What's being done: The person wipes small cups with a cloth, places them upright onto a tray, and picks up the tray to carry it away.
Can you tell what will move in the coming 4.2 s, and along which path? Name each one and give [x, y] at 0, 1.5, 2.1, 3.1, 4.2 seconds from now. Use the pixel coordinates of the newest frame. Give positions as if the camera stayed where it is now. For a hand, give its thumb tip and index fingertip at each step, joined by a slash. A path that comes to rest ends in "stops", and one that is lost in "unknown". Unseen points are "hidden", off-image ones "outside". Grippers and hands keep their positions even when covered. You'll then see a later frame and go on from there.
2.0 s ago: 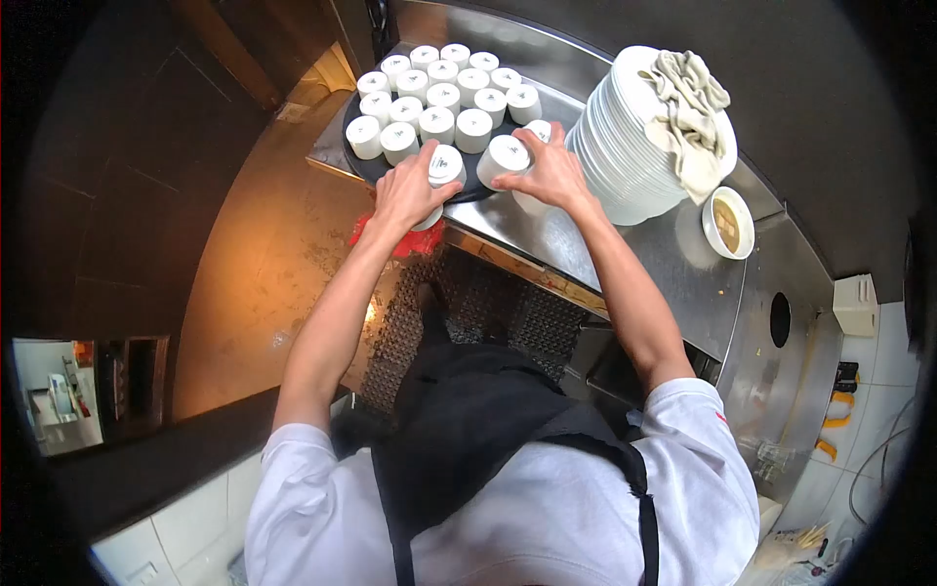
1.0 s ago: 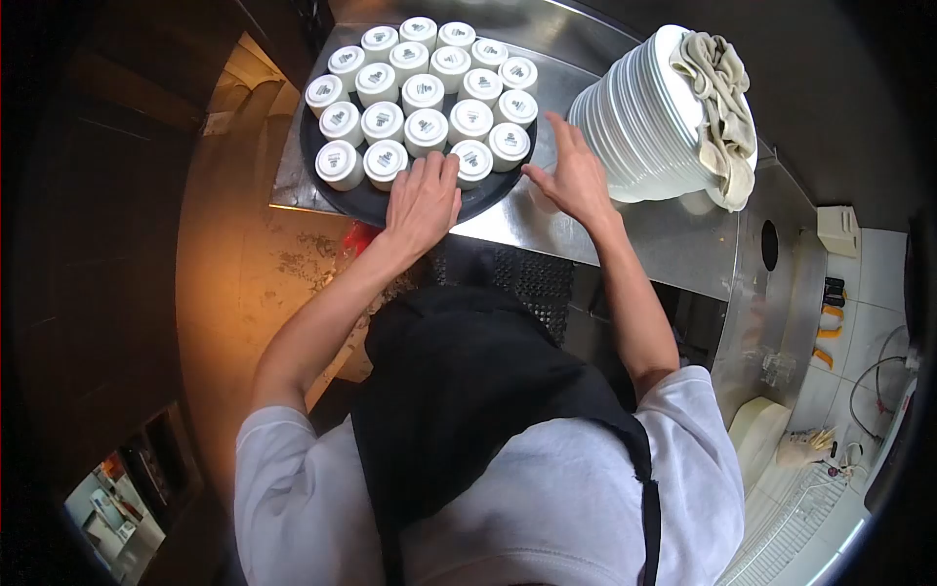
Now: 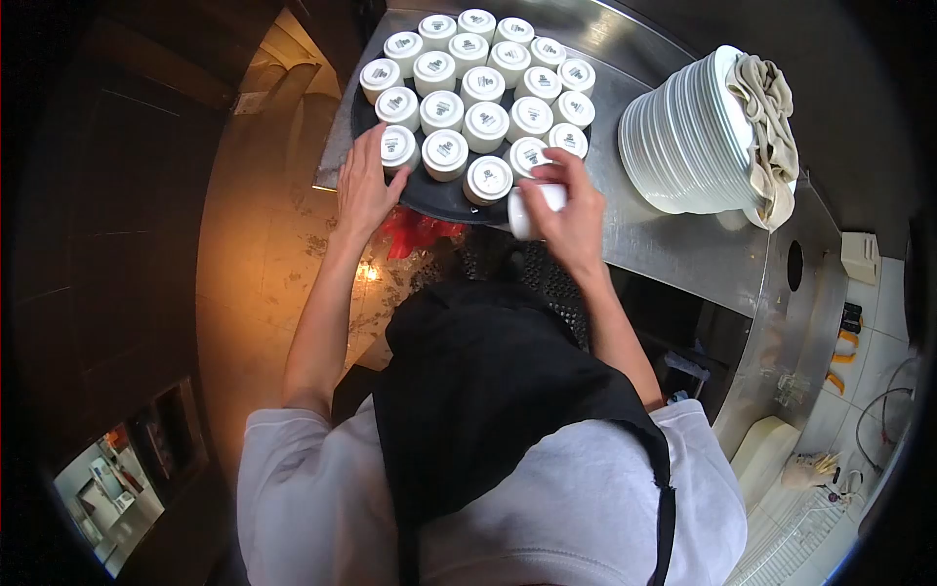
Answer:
small white cup: [534, 211] [560, 216] hidden [449, 198] [449, 198]
beige cloth: [767, 135] [767, 135] [767, 135] [757, 128] [499, 373]
left hand: [404, 169]/[384, 124] [486, 215]/[469, 175] [444, 222]/[418, 180] [450, 233]/[402, 187] [450, 420]/[428, 375]
right hand: [525, 185]/[548, 154] [572, 179]/[574, 175] [418, 192]/[418, 172] [765, 100]/[777, 84] [640, 353]/[610, 338]

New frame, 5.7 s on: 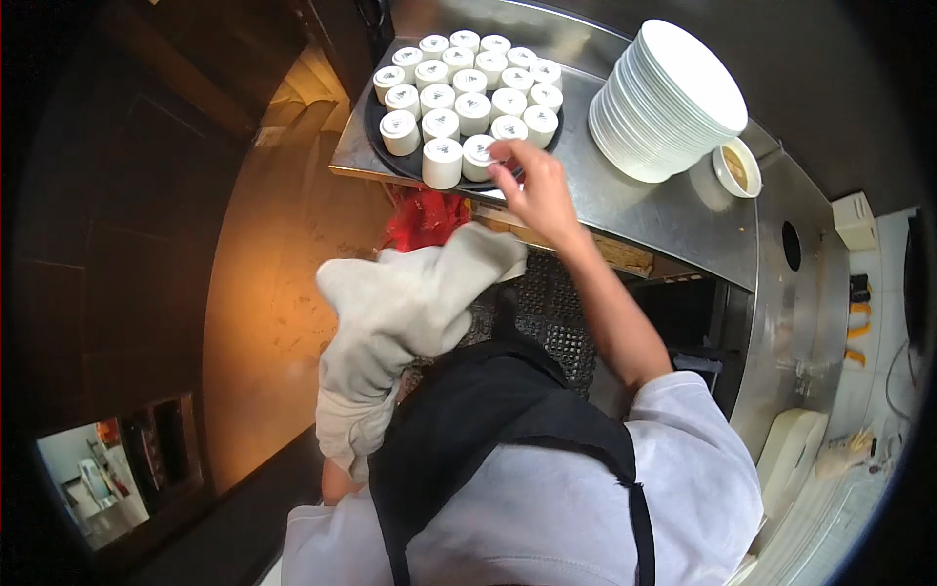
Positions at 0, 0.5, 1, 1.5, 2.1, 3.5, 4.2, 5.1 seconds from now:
small white cup: [477, 157] [477, 157] [477, 157] [477, 157] [477, 157] [477, 157] [477, 157] [456, 204]
small white cup: [442, 163] [442, 163] [437, 161] [438, 146] [341, 255] [564, 207] [589, 160] [588, 156]
beige cloth: [398, 315] [444, 265] [410, 266] [403, 243] [350, 319] [540, 215] [475, 225] [425, 248]
left hand: [472, 295]/[479, 257] [462, 221]/[467, 215] [406, 217]/[441, 214] [448, 207]/[453, 189] [363, 301]/[355, 276] [571, 212]/[571, 207] [441, 221]/[463, 199] [469, 246]/[454, 202]
right hand: [490, 178]/[494, 154] [488, 167]/[478, 134] [433, 166]/[450, 126] [431, 154]/[454, 114] [391, 291]/[363, 258] [565, 217]/[552, 177] [580, 179]/[607, 155] [454, 196]/[464, 180]

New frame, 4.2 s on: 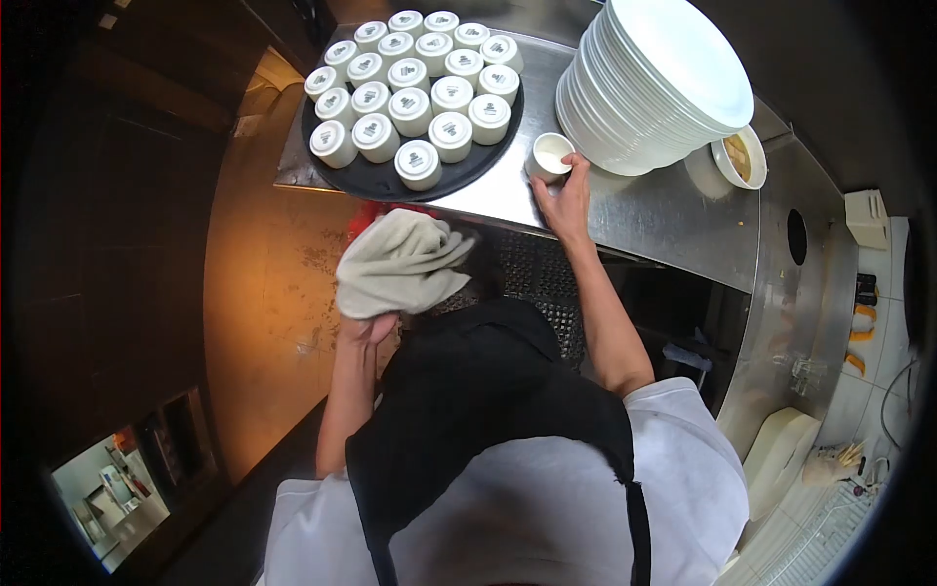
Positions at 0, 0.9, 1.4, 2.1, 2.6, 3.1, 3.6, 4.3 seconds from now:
small white cup: [417, 164] [389, 230] [346, 272] [412, 179] [415, 162] stops
small white cup: [451, 136] [451, 136] [451, 136] [451, 136] [441, 138] [400, 216] [372, 255] hidden
beige cloth: [398, 264] [351, 287] [316, 324] [377, 217] [371, 207] [353, 288] [359, 305] [413, 298]
left hand: [354, 271]/[384, 235] [396, 285]/[377, 237] [360, 314]/[337, 281] [400, 213]/[400, 205] [400, 213]/[395, 205] [391, 261]/[388, 229] [405, 292]/[374, 248] [417, 299]/[434, 281]
right hand: [539, 180]/[571, 152] [369, 237]/[388, 208] [385, 253]/[377, 224] [446, 235]/[443, 216] [455, 136]/[433, 116] [395, 201]/[402, 205] [367, 227]/[362, 244] [428, 276]/[427, 265]

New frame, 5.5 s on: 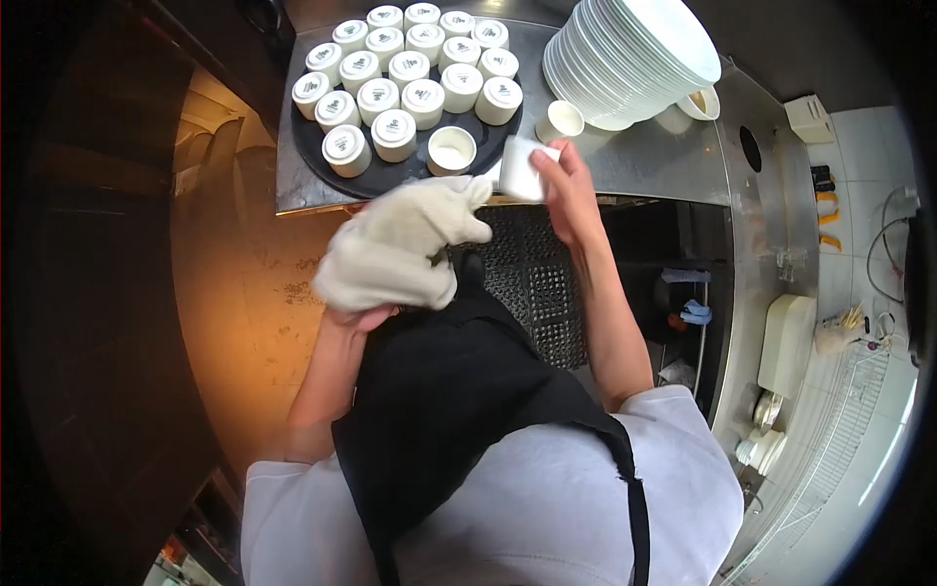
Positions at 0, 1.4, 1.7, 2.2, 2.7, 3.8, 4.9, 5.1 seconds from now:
small white cup: [524, 168] [485, 129] stops
small white cup: [498, 100] [487, 220] [501, 222] [393, 224] [492, 248] [545, 103] [505, 100] [505, 100]
small white cup: [490, 37] [490, 37] [490, 37] [490, 37] [490, 37] [490, 37] [495, 21] [527, 16]
beige cloth: [403, 246] [436, 254] [449, 273] [420, 297] [482, 274] [462, 233] [442, 246] [424, 223]
left hand: [381, 252]/[395, 228] [486, 265]/[473, 236] [509, 244]/[479, 181] [463, 286]/[448, 246] [500, 310]/[508, 257] [378, 264]/[407, 204] [459, 258]/[442, 216] [418, 226]/[396, 197]
right hand: [526, 158]/[530, 157] [514, 200]/[494, 202] [490, 283]/[470, 246] [515, 241]/[496, 216] [525, 220]/[505, 219] [557, 103]/[572, 98] [489, 31]/[504, 9] [535, 27]/[536, 2]

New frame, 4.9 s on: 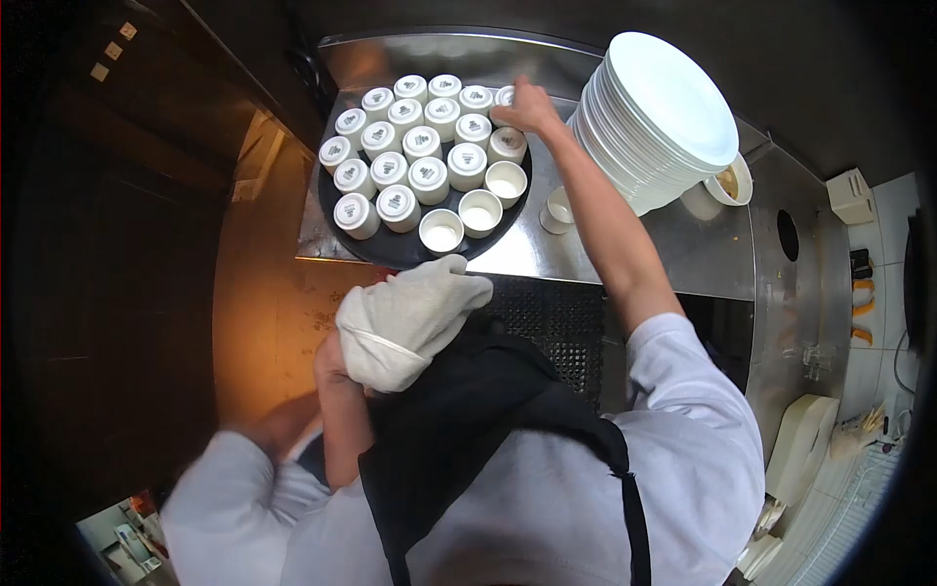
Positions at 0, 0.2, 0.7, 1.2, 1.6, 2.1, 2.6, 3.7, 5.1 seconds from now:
small white cup: [507, 100] [515, 101] [428, 258] [440, 297] [462, 287] [459, 286] [503, 132] [502, 112] [502, 112]
small white cup: [507, 146] [507, 146] [507, 146] [507, 146] [507, 146] [507, 146] hidden [505, 146] [439, 299]
beige cloth: [406, 322] [397, 299] [424, 305] [431, 332] [470, 307] [419, 309] [368, 336] [399, 329] [446, 326]
left hand: [417, 337]/[412, 295] [388, 301]/[378, 271] [447, 313]/[426, 275] [443, 369]/[433, 331] [476, 330]/[476, 286] [447, 331]/[446, 290] [306, 336]/[324, 301] [340, 340]/[373, 310] [459, 331]/[459, 296]
right hand: [498, 111]/[519, 86] [518, 114]/[529, 85] [454, 281]/[443, 241] [473, 280]/[449, 253] [472, 276]/[462, 263] [494, 301]/[474, 278] [495, 122]/[505, 120] [496, 142]/[534, 119] [457, 292]/[451, 282]

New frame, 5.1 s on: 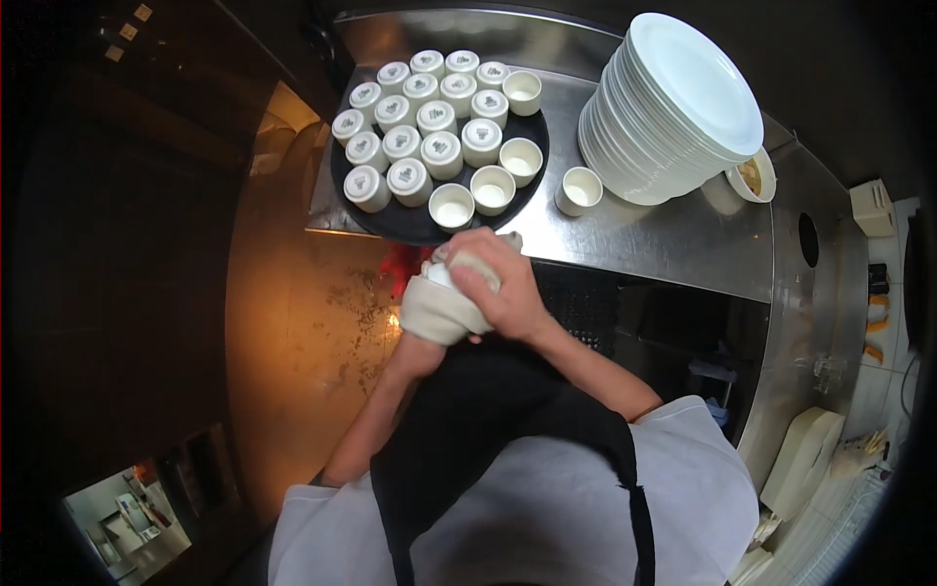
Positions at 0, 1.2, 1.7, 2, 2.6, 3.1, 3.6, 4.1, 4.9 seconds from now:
small white cup: [441, 274] [528, 108] [513, 128] stops
small white cup: [480, 142] [480, 142] [473, 144] [474, 127] [437, 293] [424, 300] [436, 280] [449, 306] [544, 486]
beige cloth: [447, 302] [368, 299] [369, 316] [366, 306] [404, 315] [414, 328] [443, 308] [429, 320] [265, 385]
left hand: [460, 308]/[463, 272] [320, 321]/[339, 286] [351, 342]/[355, 305] [361, 328]/[357, 279] [462, 330]/[451, 292] [437, 354]/[422, 312] [435, 323]/[433, 288] [438, 334]/[437, 300] [365, 428]/[361, 364]
right hand: [459, 267]/[454, 257] [515, 113]/[547, 111] [477, 152]/[465, 115] [488, 143]/[476, 100] [423, 265]/[422, 290] [418, 292]/[406, 264] [440, 310]/[450, 251] [447, 267]/[434, 264] outside/[335, 368]

